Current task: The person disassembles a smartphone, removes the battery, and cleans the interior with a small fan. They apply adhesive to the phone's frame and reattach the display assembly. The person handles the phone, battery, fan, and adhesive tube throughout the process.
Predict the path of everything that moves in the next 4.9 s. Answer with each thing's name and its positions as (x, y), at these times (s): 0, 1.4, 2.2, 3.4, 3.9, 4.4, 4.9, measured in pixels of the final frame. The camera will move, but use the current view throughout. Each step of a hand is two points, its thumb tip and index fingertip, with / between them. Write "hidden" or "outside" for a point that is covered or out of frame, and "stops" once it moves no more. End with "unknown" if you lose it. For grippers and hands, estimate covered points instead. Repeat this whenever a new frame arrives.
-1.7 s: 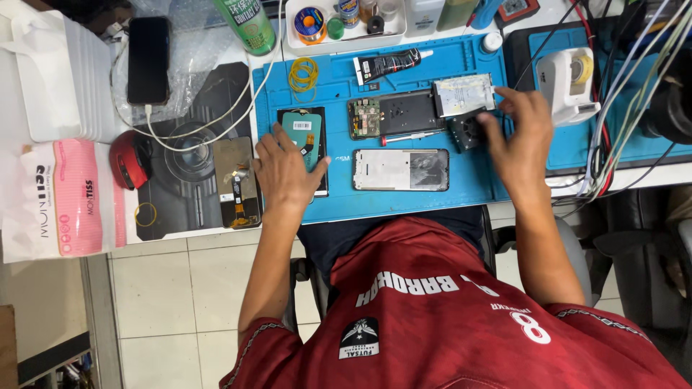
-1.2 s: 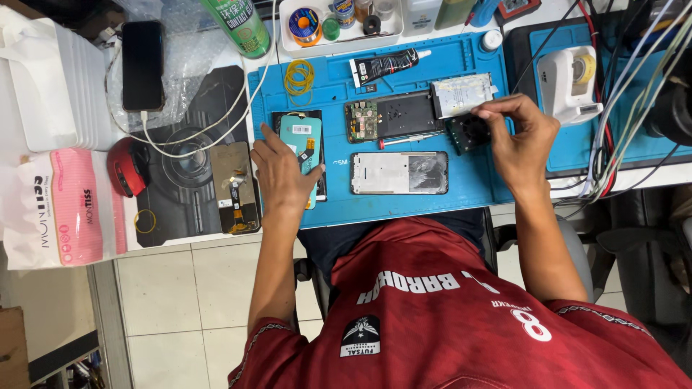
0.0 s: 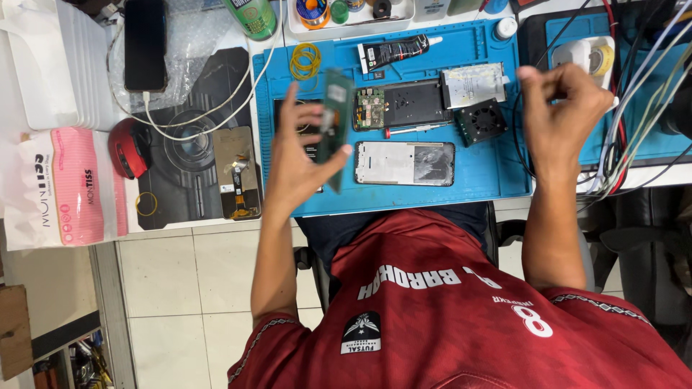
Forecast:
green-backed phone display assembly: (335, 128) (593, 90) (563, 76) (518, 76) (504, 80) (497, 81) (495, 81)
left hand: (353, 151)/(294, 83) (400, 188)/(416, 124) (454, 178)/(463, 137) (458, 170)/(457, 148) (450, 179)/(445, 160) (448, 180)/(443, 161) (450, 182)/(443, 155)
right hand: (524, 71)/(530, 79) (559, 160)/(581, 43) (516, 149)/(538, 54) (488, 142)/(497, 62) (477, 144)/(488, 66) (474, 146)/(483, 70) (476, 141)/(480, 71)

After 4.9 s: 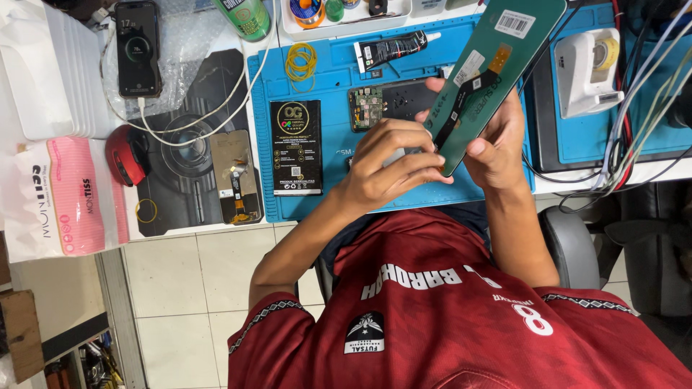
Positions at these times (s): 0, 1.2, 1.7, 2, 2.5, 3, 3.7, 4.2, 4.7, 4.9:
green-backed phone display assembly: (492, 78) (532, 77) (525, 79) (497, 81) (460, 96) (456, 96) (459, 97) (454, 101) (436, 97) (431, 99)
silver and black phone frame: (397, 161) (397, 142) (381, 82) (366, 72) (337, 71) (371, 72) (389, 80) (396, 83) (403, 91) (397, 90)
left hand: (448, 181)/(439, 154) (401, 178)/(380, 133) (329, 92)/(390, 66) (337, 87)/(390, 58) (326, 112)/(358, 60) (364, 122)/(381, 64) (397, 138)/(402, 75) (408, 137)/(399, 69) (420, 142)/(401, 74) (410, 133)/(392, 65)
right hand: (473, 140)/(476, 68) (555, 137)/(495, 65) (522, 149)/(484, 80) (470, 152)/(520, 54) (447, 159)/(527, 64) (456, 164)/(538, 53) (471, 158)/(550, 34) (472, 158)/(543, 25) (460, 162)/(513, 27) (457, 164)/(510, 29)

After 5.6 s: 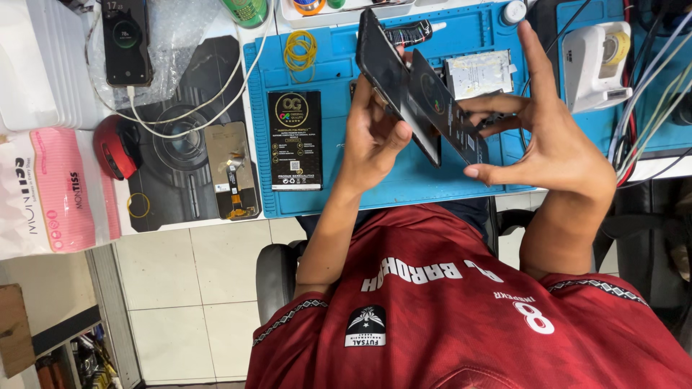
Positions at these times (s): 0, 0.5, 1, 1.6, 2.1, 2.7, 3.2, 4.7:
green-backed phone display assembly: (446, 111) (463, 109) (454, 109) (447, 120) (449, 115) (433, 114) (424, 114) (423, 105)
silver and black phone frame: (397, 86) (385, 90) (384, 108) (383, 113) (393, 110) (395, 100) (394, 105) (405, 109)
left hand: (411, 130)/(386, 57) (393, 130)/(383, 54) (390, 159)/(393, 64) (402, 172)/(409, 81) (416, 163)/(397, 71) (415, 143)/(380, 64) (414, 151)/(381, 69) (427, 146)/(400, 89)
right hand: (472, 172)/(526, 30) (473, 170)/(534, 39) (468, 169)/(516, 46) (466, 186)/(516, 55) (465, 182)/(525, 51) (454, 179)/(516, 45) (449, 181)/(504, 45) (448, 166)/(509, 36)

